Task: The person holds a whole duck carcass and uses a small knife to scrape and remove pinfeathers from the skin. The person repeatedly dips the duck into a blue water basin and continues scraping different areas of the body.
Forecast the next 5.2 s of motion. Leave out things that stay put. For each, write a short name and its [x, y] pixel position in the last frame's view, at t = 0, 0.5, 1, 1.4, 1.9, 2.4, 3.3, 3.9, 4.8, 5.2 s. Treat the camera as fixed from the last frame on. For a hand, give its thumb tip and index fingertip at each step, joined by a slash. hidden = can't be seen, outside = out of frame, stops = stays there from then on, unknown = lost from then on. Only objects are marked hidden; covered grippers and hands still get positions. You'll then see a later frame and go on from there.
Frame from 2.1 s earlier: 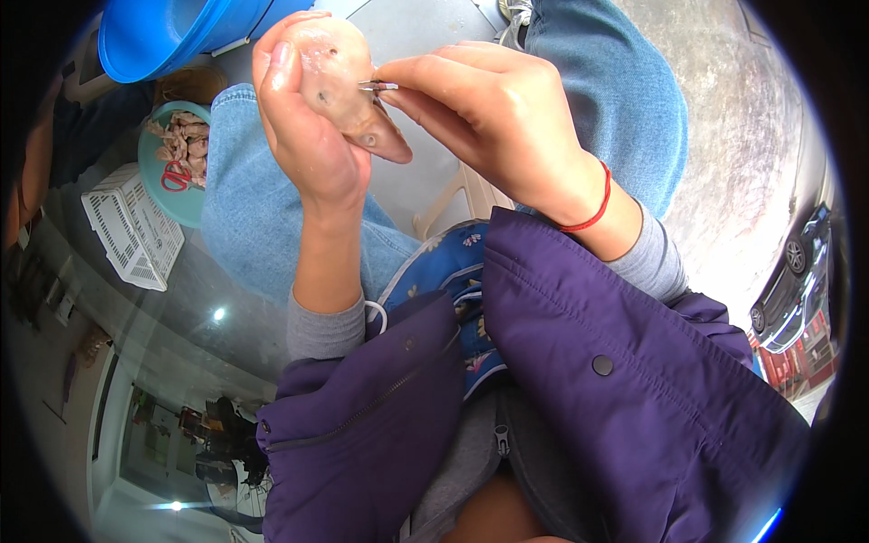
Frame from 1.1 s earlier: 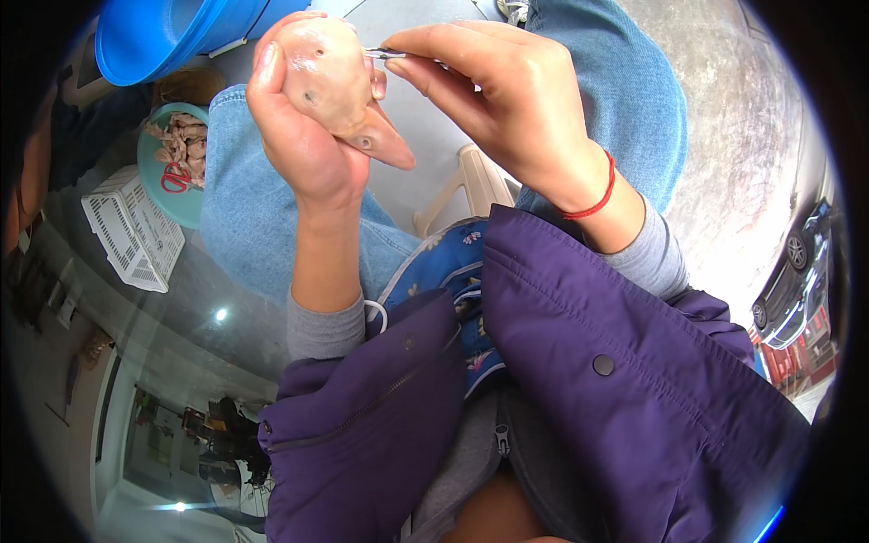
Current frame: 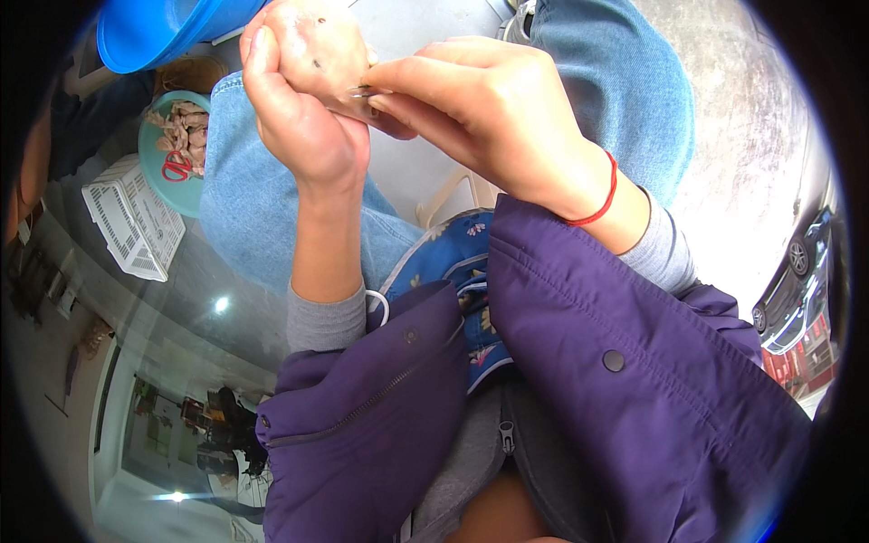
raw duck head: [330, 61] [322, 54] [321, 53] [321, 54] [320, 53] [317, 52] [317, 52] [319, 59] [327, 79] [331, 80]
metal tweezers with black handle: [368, 91] [370, 82] [372, 77] [375, 64] [368, 77] [369, 76] [360, 71] [363, 55] [378, 70] [376, 55]
left hand: [238, 56]/[285, 17] [233, 56]/[249, 22] [233, 54]/[254, 19] [229, 57]/[245, 20] [228, 58]/[252, 18] [225, 59]/[257, 21] [229, 58]/[256, 21] [219, 70]/[265, 34] [255, 40]/[309, 20] [258, 41]/[312, 11]
right hand: [389, 103]/[370, 87] [393, 95]/[382, 79] [392, 90]/[381, 74] [405, 93]/[407, 86] [393, 93]/[389, 81] [406, 97]/[414, 93] [407, 90]/[410, 88] [401, 69]/[417, 72] [398, 84]/[393, 70] [410, 73]/[394, 59]

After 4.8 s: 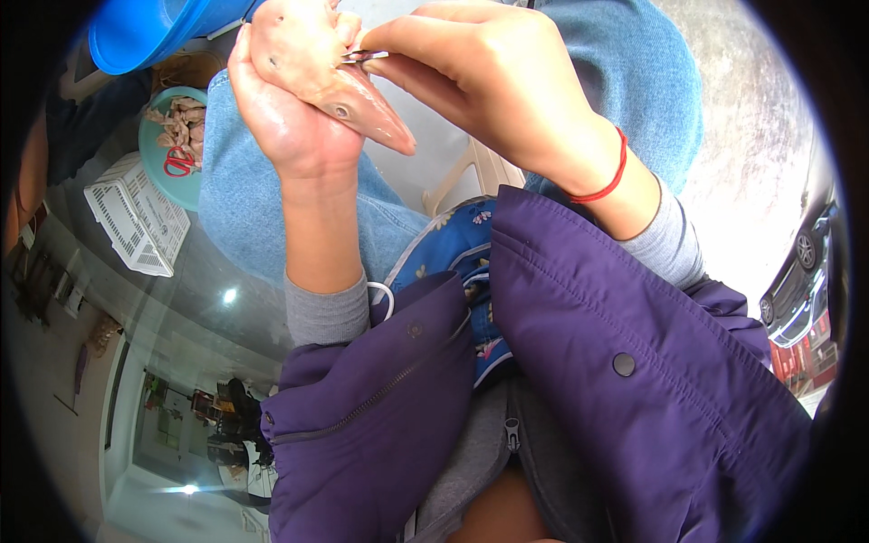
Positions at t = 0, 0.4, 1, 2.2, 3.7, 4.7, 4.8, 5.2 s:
raw duck head: [320, 68] [325, 68] [325, 68] [341, 64] [344, 65] [348, 64] [358, 67] [372, 67]
metal tweezers with black handle: [371, 56] [368, 40] [373, 54] [406, 18] [389, 38] [494, 36] [485, 53] [526, 78]
left hand: [245, 33]/[298, 9] [248, 34]/outside [246, 34]/outside [257, 9]/outside [269, 6]/outside [256, 14]/outside [255, 19]/outside [269, 13]/outside
right hand: [393, 70]/[387, 55] [405, 58]/[387, 44] [405, 57]/[388, 45] [419, 31]/[393, 3] [419, 49]/[394, 34] [437, 32]/[420, 11] [441, 49]/[423, 27] [504, 86]/[498, 57]

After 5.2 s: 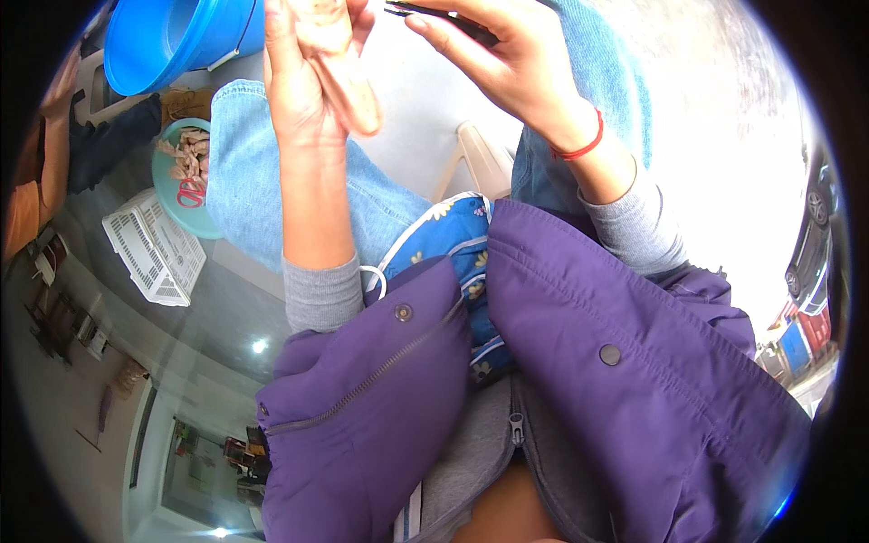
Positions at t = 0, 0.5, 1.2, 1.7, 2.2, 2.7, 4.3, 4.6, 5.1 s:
raw duck head: [331, 52] [337, 50] [350, 48] [350, 52] [353, 52] [358, 53] stops
metal tweezers with black handle: [437, 16] [420, 9] [409, 31] [409, 28] [419, 12] [381, 38] [388, 24] [412, 15] [415, 21]
left hand: [247, 19]/outside [315, 3]/outside outside [316, 6]/outside [323, 4]/outside [318, 0]/outside [333, 5]/outside [319, 13]/outside [323, 11]/outside
right hand: [423, 27]/[409, 6] [401, 19]/[389, 0] [409, 42]/[394, 27] [411, 39]/[396, 24] [412, 26]/[401, 13] [404, 40]/[389, 23] [410, 33]/[397, 21] [416, 31]/[408, 24] [413, 33]/[405, 23]

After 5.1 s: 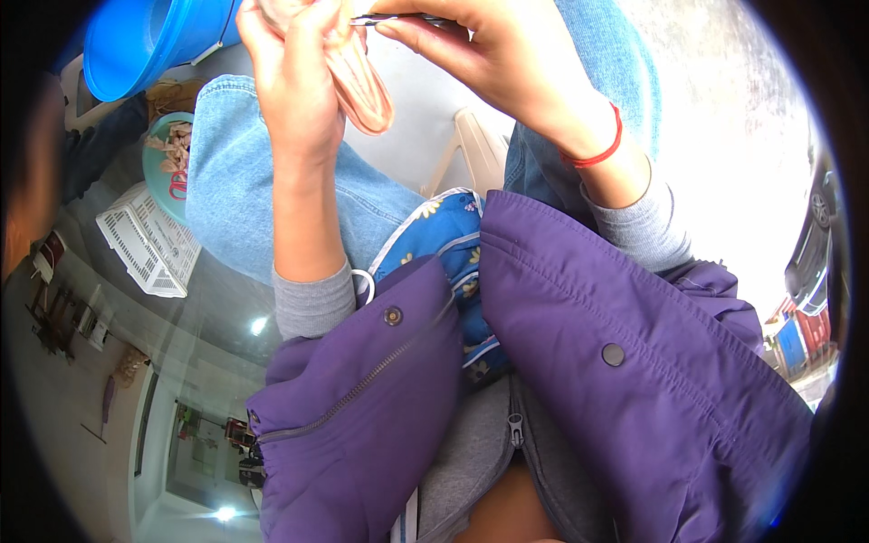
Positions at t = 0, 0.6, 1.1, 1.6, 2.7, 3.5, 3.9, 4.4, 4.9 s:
raw duck head: [346, 56] [346, 55] [348, 55] [345, 55] [348, 58] [348, 56] [320, 55] [329, 43] [321, 47]
metal tweezers with black handle: [399, 19] [395, 22] [396, 20] [393, 21] [367, 45] [368, 43] [374, 13] [415, 0] outside
left hand: [296, 9]/outside [294, 14]/outside outside outside outside outside [258, 8]/outside [244, 5]/outside [245, 8]/outside
right hand: [398, 33]/[388, 21] [392, 34]/[383, 20] [397, 33]/[383, 18] [396, 38]/[383, 20] [396, 49]/[393, 39] [393, 47]/[384, 35] [396, 29]/[374, 10] [394, 14]/outside [401, 0]/outside

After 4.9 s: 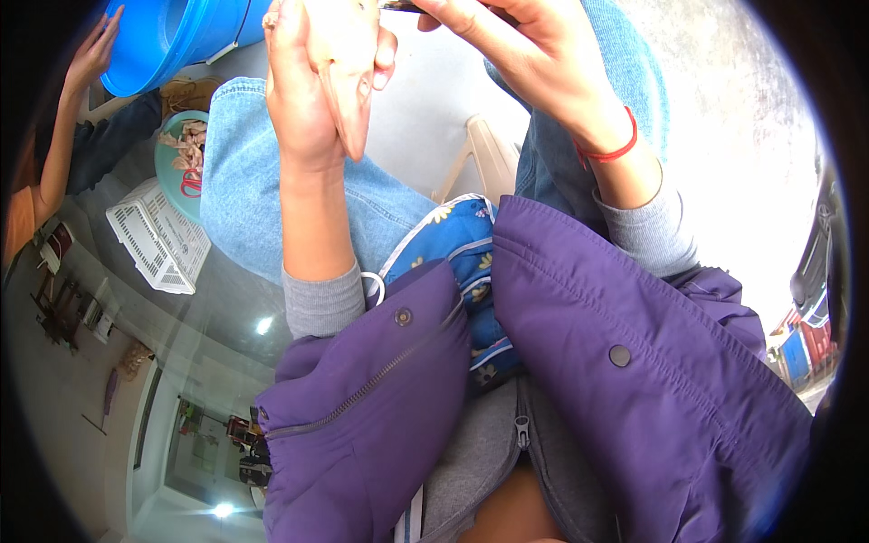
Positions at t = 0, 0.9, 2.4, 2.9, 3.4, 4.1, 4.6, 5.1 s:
raw duck head: [342, 54] [329, 31] [311, 34] [311, 36] [315, 37] [317, 37] [335, 55] [346, 58]
metal tweezers with black handle: [407, 7] outside [421, 9] [390, 14] [372, 32] [407, 11] [400, 17] [378, 42]
left hand: [267, 12]/outside [278, 37]/outside [249, 48]/[270, 4] [246, 53]/[265, 1] [252, 48]/outside [251, 37]/outside [283, 27]/outside [299, 8]/outside
right hand: [422, 12]/outside [410, 12]/outside outside [397, 6]/[382, 21] [402, 48]/[376, 14] [414, 33]/[393, 2] [410, 34]/[379, 4] [411, 45]/[376, 27]

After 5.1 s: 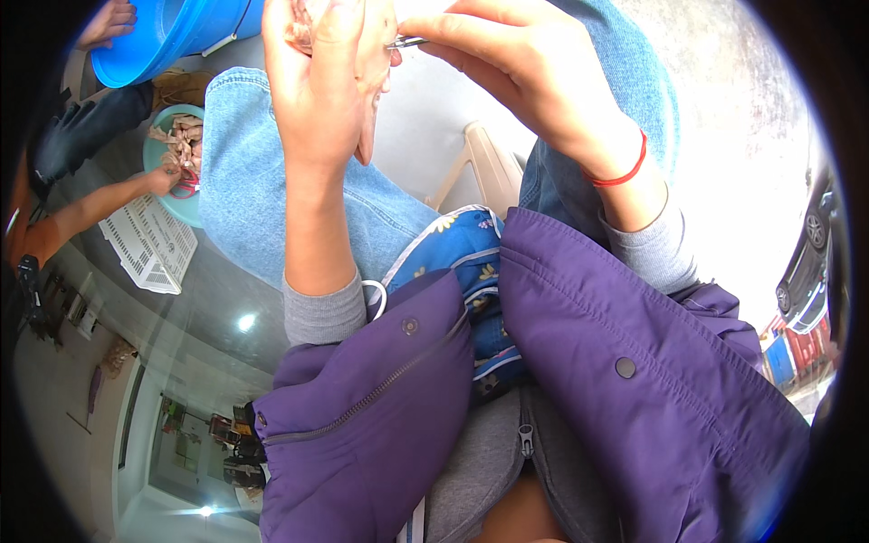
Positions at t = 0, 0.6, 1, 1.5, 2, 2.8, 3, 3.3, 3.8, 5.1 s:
metal tweezers with black handle: [410, 41] [409, 45] [408, 47] [418, 43] [421, 47] [420, 48] [411, 47] [420, 57] [414, 55] [410, 51]
left hand: outside outside outside outside outside outside/[377, 4] outside outside/[380, 2] outside outside
right hand: [445, 48]/[411, 25] [457, 57]/[416, 28] [456, 64]/[422, 35] [448, 54]/[432, 39] [455, 56]/[436, 44] [446, 61]/[427, 46] [440, 55]/[417, 37] [447, 63]/[429, 48] [442, 69]/[427, 55] [448, 65]/[439, 58]

